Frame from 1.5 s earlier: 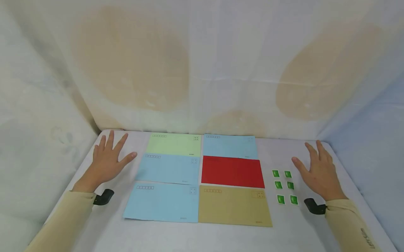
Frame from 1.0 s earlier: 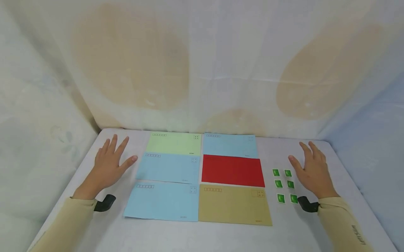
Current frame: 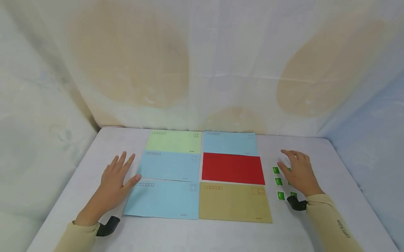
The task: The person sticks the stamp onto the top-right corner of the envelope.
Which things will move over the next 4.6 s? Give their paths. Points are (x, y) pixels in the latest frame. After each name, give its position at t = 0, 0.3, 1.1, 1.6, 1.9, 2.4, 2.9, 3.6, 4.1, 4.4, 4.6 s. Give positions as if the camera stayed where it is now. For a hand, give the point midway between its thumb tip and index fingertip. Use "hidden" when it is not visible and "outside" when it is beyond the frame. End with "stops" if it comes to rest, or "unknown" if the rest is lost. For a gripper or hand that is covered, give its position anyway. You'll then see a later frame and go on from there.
green postage stamp: (276, 170) (276, 170) (276, 170) (276, 170) (276, 169) (276, 170) (277, 167) (271, 165) (260, 164) (255, 165) (251, 165)
left hand: (140, 166) (143, 170) (152, 185) (152, 194) stops
right hand: (285, 158) (283, 159) (281, 167) (280, 169) (280, 169) (282, 169) (281, 165) (276, 162) (267, 162) (261, 162) (256, 163)

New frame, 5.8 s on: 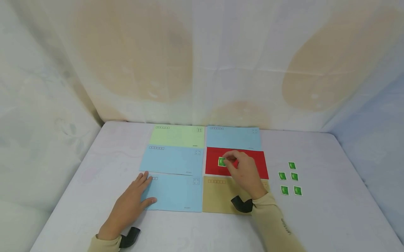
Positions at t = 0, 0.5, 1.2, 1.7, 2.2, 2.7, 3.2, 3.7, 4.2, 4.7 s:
green postage stamp: (222, 162) (211, 165) (199, 169) (193, 173) (190, 176) (189, 178) (190, 180) stops
right hand: (226, 161) (215, 164) (203, 167) (197, 170) (194, 173) (194, 176) stops

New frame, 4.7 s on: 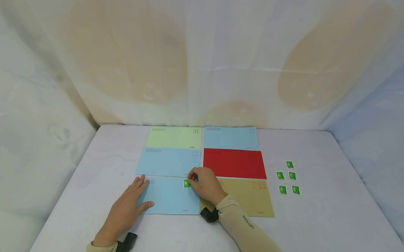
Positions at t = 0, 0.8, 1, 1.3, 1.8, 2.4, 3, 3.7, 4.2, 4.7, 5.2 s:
right hand: (191, 181) (191, 181) (191, 181) (191, 180) (191, 179) (198, 172) (221, 165) (252, 159) (270, 156) (283, 151) (292, 151)

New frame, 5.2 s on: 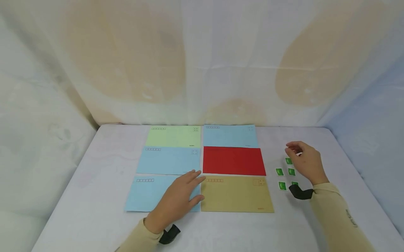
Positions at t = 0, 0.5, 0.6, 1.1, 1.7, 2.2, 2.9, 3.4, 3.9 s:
left hand: (207, 189) (213, 191) (214, 191) (220, 194) (221, 197) stops
right hand: (291, 147) (292, 150) (293, 151) (295, 156) (293, 159) (295, 160) (297, 159) (295, 155) (295, 153)

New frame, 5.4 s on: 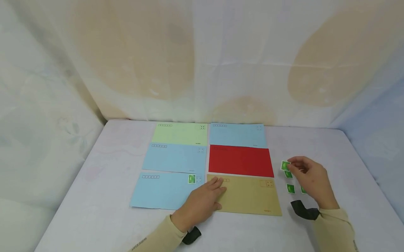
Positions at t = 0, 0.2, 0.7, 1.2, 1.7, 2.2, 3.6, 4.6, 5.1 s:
green postage stamp: (286, 166) (283, 166) (276, 169) (271, 171) (267, 173) (264, 176) (262, 181) stops
right hand: (292, 164) (289, 165) (281, 166) (277, 169) (273, 171) (270, 174) (267, 180) stops

